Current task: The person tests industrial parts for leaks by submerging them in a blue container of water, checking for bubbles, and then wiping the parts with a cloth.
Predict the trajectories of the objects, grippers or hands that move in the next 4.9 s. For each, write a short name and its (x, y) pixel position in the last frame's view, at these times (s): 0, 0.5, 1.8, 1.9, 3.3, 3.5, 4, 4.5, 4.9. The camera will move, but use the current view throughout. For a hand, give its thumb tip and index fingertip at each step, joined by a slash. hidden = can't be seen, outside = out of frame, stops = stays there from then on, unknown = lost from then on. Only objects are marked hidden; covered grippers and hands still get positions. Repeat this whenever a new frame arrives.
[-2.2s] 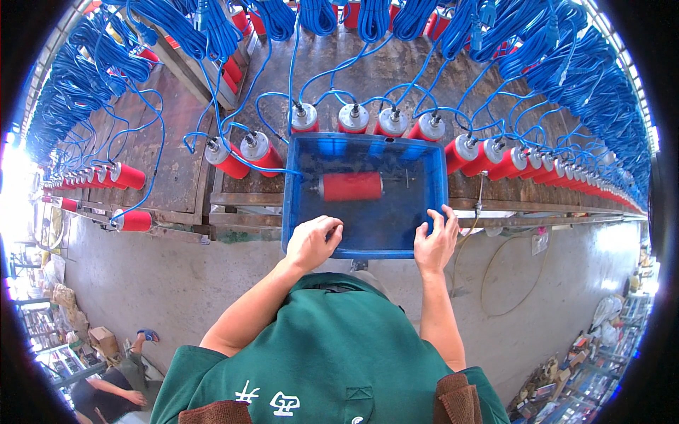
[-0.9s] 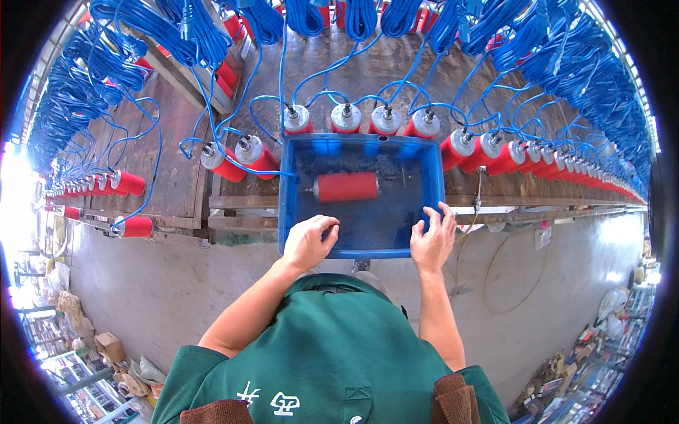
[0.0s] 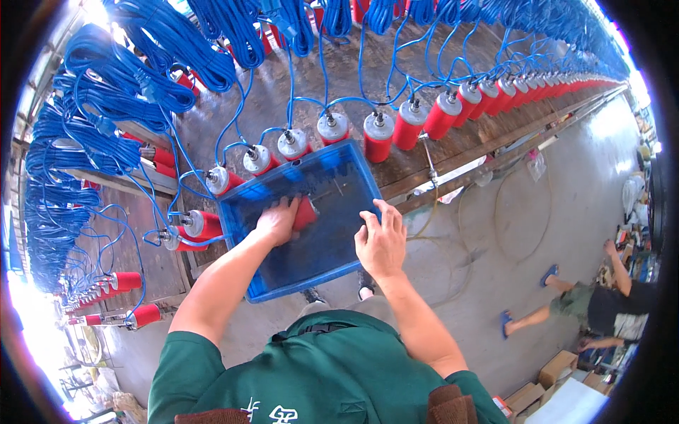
red cylindrical motor with blue cord: (294, 217) (266, 237) (237, 270) (238, 271) (241, 266) stops
metal T-handle air fitting: (332, 191) (321, 217) (290, 231) (290, 232) (287, 238) (286, 239) (288, 239) (287, 238) (296, 254)
left hand: (296, 234)/(297, 194) (267, 257)/(290, 210) (246, 282)/(247, 242) (246, 282)/(247, 242) (248, 282)/(256, 244) stops
right hand: (367, 228)/(367, 213) (365, 225)/(363, 210) (292, 242)/(281, 224) (293, 242)/(281, 223) (284, 247)/(288, 236) (276, 247)/(285, 238) (286, 253)/(296, 244) (285, 249)/(292, 238) (260, 247)/(273, 244)

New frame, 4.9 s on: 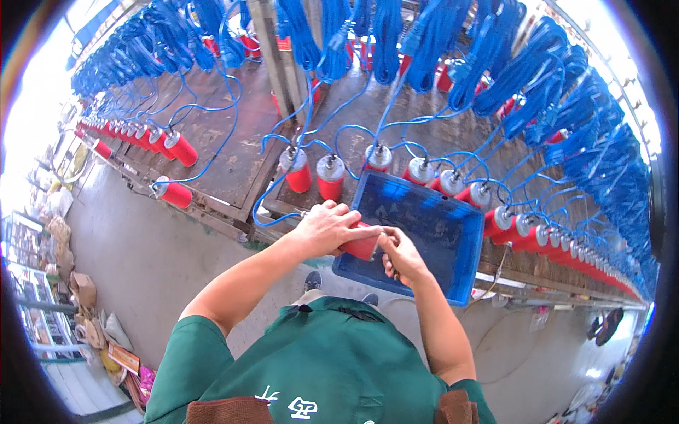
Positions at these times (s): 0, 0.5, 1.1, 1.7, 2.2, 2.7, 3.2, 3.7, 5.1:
red cylindrical motor with blue cord: (348, 236) (347, 237) (266, 213) (238, 163) stops
red cylindrical motor with blue cord: (296, 170) (296, 170) (296, 170) (296, 170) (296, 170) (296, 170) (298, 172) (306, 213) (332, 224)
metal T-handle air fitting: (388, 258) (387, 253) (411, 257) (433, 279) (428, 282) (427, 281) (437, 281) (422, 266) (389, 251)
left hand: (339, 251)/(383, 229) (323, 236)/(315, 234) (278, 230)/(259, 181) (245, 164)/(235, 144) (239, 170)/(237, 145) (236, 168)/(216, 151) (310, 178)/(293, 152) (281, 197)/(283, 193) (308, 204)/(318, 210)
right hand: (378, 232)/(380, 236) (367, 253)/(373, 235) (396, 255)/(397, 246) (425, 268)/(426, 264) (421, 271)/(421, 268) (428, 276)/(426, 272) (431, 290)/(436, 277) (431, 272)/(435, 268) (404, 259)/(402, 251)

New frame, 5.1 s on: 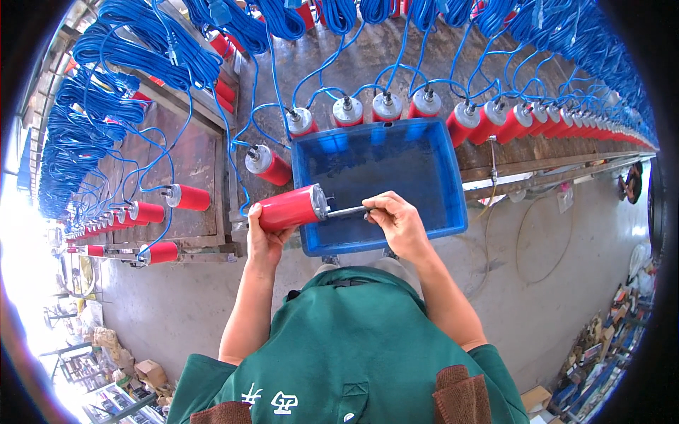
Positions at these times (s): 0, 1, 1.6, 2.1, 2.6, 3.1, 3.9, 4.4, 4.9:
red cylindrical motor with blue cord: (290, 209) (291, 207) (292, 208) (293, 207) (293, 207) (299, 207) (304, 204) stops
left hand: (257, 203)/(274, 201) (257, 202)/(274, 199) (258, 201)/(275, 198) (261, 202)/(274, 198) (262, 201)/(277, 197) (266, 201)/(278, 197) (273, 199)/(281, 196) stops
right hand: (372, 212)/(366, 205) (371, 199)/(376, 209) (377, 195)/(389, 222) (376, 200)/(383, 221) (376, 200)/(382, 216) (371, 210)/(368, 205) (371, 195)/(369, 197) (369, 205)/(371, 191) (375, 197)/(372, 200)

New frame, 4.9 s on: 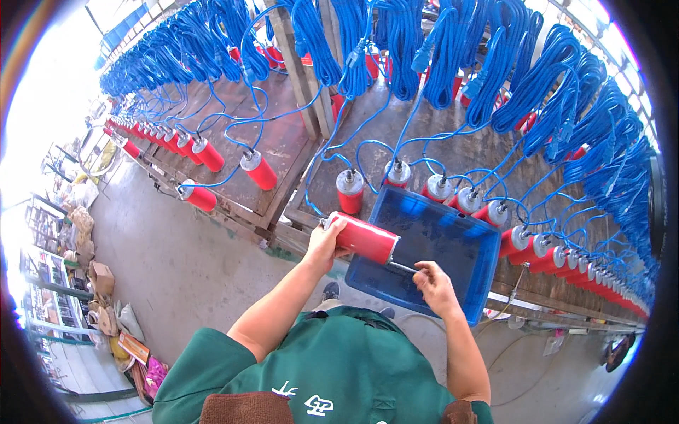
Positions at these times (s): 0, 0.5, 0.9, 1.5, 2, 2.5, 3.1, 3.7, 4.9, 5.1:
red cylindrical motor with blue cord: (363, 237) (364, 238) (367, 237) (358, 237) (351, 233) (350, 234) (358, 233) (357, 233) (419, 259) (410, 257)
metal T-handle air fitting: (407, 269) (411, 271) (411, 272) (407, 265) (418, 266) (418, 265) (419, 263) (415, 263) (463, 286) (456, 285)
metal air chuck with hose: (517, 284) (517, 284) (517, 284) (517, 280) (517, 277) (521, 309) (440, 302) (431, 297) (528, 312) (530, 301)
left hand: (344, 220)/(345, 219) (345, 219)/(345, 220) (347, 219)/(348, 219) (339, 217)/(345, 223) (328, 213)/(332, 212) (327, 213)/(333, 214) (336, 212)/(342, 214) (335, 214)/(343, 216) (415, 241)/(403, 238) (399, 240)/(393, 245)
right hand: (422, 266)/(416, 266) (414, 280)/(424, 264) (423, 262)/(418, 264) (413, 268)/(410, 269) (512, 285)/(518, 284) (532, 298)/(531, 289) (444, 272)/(437, 272) (438, 266)/(430, 266) (512, 323)/(513, 323) (514, 315)/(519, 308)

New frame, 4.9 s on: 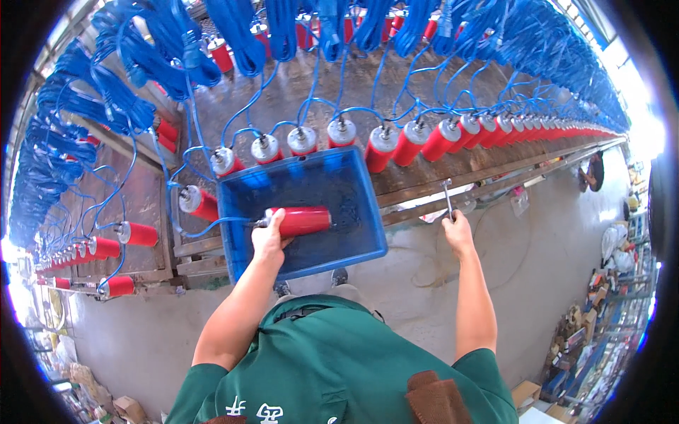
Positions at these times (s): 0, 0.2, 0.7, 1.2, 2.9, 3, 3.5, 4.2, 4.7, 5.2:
red cylindrical motor with blue cord: (299, 222) (294, 223) (292, 221) (295, 224) (292, 233) (292, 233) (292, 233) (291, 230) (287, 235) (254, 235)
metal T-handle air fitting: (347, 224) (344, 226) (343, 233) (343, 233) (343, 233) (343, 233) (343, 233) (343, 233) (329, 238) (312, 244)
metal air chuck with hose: (449, 202) (446, 190) (423, 179) stops
left hand: (283, 209)/(276, 211) (273, 215)/(275, 222) (292, 252)/(283, 234) (304, 257)/(299, 245) (307, 262)/(298, 244) (302, 259)/(295, 242) (258, 218)/(259, 205) (286, 244)/(297, 213) (281, 250)/(298, 209) (248, 252)/(279, 211)
right hand: (445, 219)/(447, 218) (444, 209)/(446, 200) (426, 198)/(430, 182) (393, 305)/(391, 305) (394, 308)/(393, 305) (395, 309)/(393, 305) (389, 312)/(388, 309) (378, 325)/(375, 323) (382, 314)/(380, 312) (335, 237)/(340, 221)

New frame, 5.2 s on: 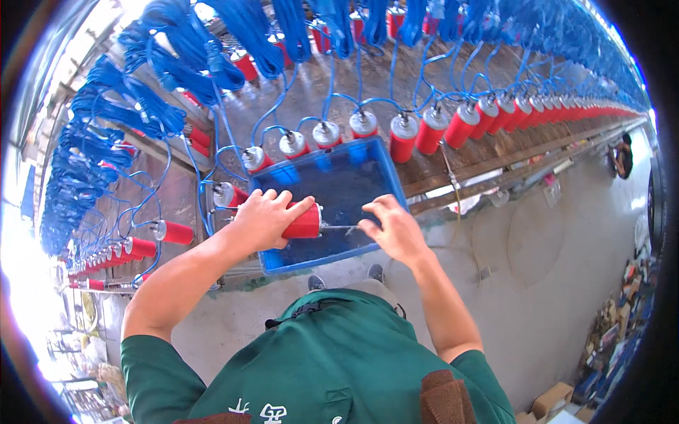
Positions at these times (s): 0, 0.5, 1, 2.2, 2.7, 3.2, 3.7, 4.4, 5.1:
red cylindrical motor with blue cord: (286, 220) (266, 239) (274, 232) (270, 229) (258, 237) (257, 234) (261, 236) stops
metal T-handle air fitting: (342, 228) (320, 231) (340, 219) (344, 217) (321, 224) (317, 227) (311, 234) stops
left hand: (281, 239)/(311, 198) (272, 251)/(284, 210) (280, 247)/(289, 206) (278, 248)/(286, 206) (269, 250)/(275, 210) (269, 251)/(275, 211) (269, 252)/(280, 216) stops
right hand: (365, 222)/(369, 207) (329, 235)/(325, 223) (341, 223)/(338, 211) (344, 225)/(353, 218) (326, 230)/(318, 213) (330, 236)/(324, 222) (309, 238)/(317, 236) (313, 241)/(320, 232) (309, 243)/(323, 243)

